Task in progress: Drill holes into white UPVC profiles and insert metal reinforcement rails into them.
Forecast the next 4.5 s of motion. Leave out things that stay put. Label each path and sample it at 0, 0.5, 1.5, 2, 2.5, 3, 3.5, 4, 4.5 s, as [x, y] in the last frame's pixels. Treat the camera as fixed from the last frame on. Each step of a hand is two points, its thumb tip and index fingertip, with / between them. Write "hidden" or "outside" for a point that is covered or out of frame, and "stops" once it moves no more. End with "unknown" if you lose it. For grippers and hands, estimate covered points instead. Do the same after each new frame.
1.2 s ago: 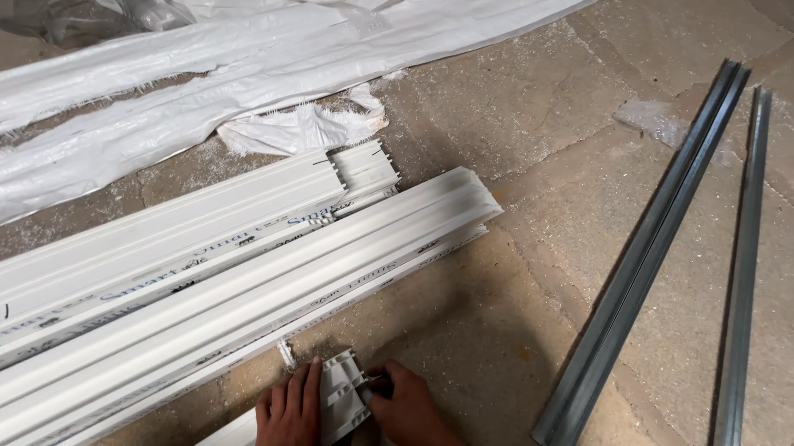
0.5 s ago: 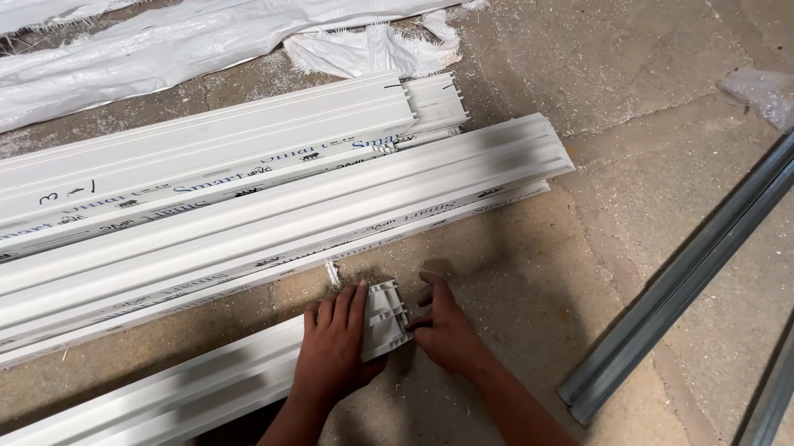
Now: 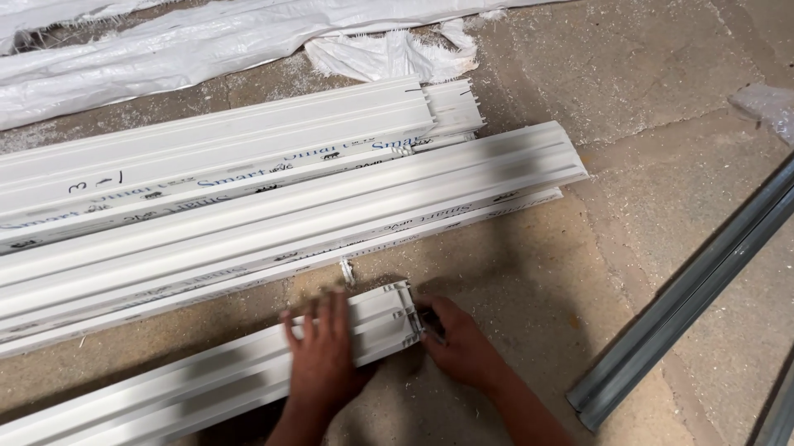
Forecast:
white UPVC profile: [230, 378] [314, 377] [335, 420] stops
white UPVC profile: [292, 225] [292, 225] [292, 225] [277, 241] [248, 234] [267, 300] [288, 338] [282, 341] [286, 346]
left hand: [376, 370]/[335, 289] [391, 369]/[359, 339] [294, 298]/[253, 249] [202, 314]/[183, 223] [204, 312]/[186, 211] [149, 412]/[147, 302] [167, 434]/[145, 347] [161, 418]/[157, 350] [149, 423]/[146, 370]
right hand: [422, 338]/[416, 301] [380, 374]/[397, 336] [449, 340]/[453, 277] [476, 237]/[463, 156] [474, 223]/[461, 139] [469, 300]/[457, 202] [425, 351]/[419, 255] [397, 324]/[407, 265] [416, 334]/[416, 287]

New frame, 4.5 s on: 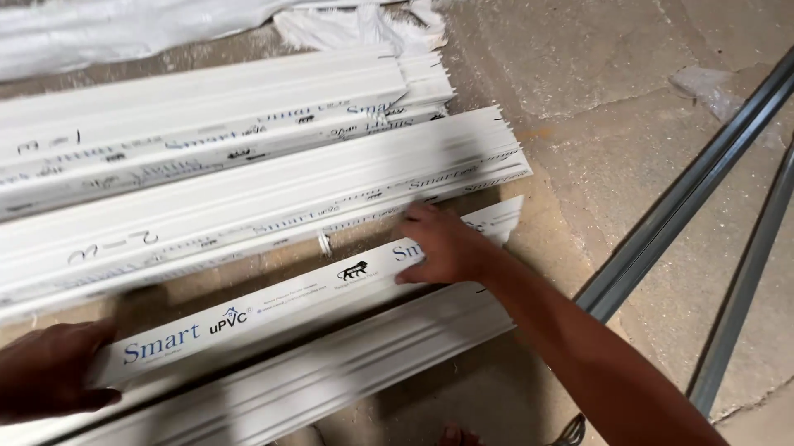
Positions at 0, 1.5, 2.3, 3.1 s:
white UPVC profile: [267, 316] [325, 293] [427, 246] [375, 262]
gray metal reinforcement rail: [748, 279] [748, 279] [760, 263] [683, 129]
right hand: [403, 285]/[401, 240] [385, 305]/[401, 297] [673, 388]/[716, 407] [586, 165]/[589, 188]

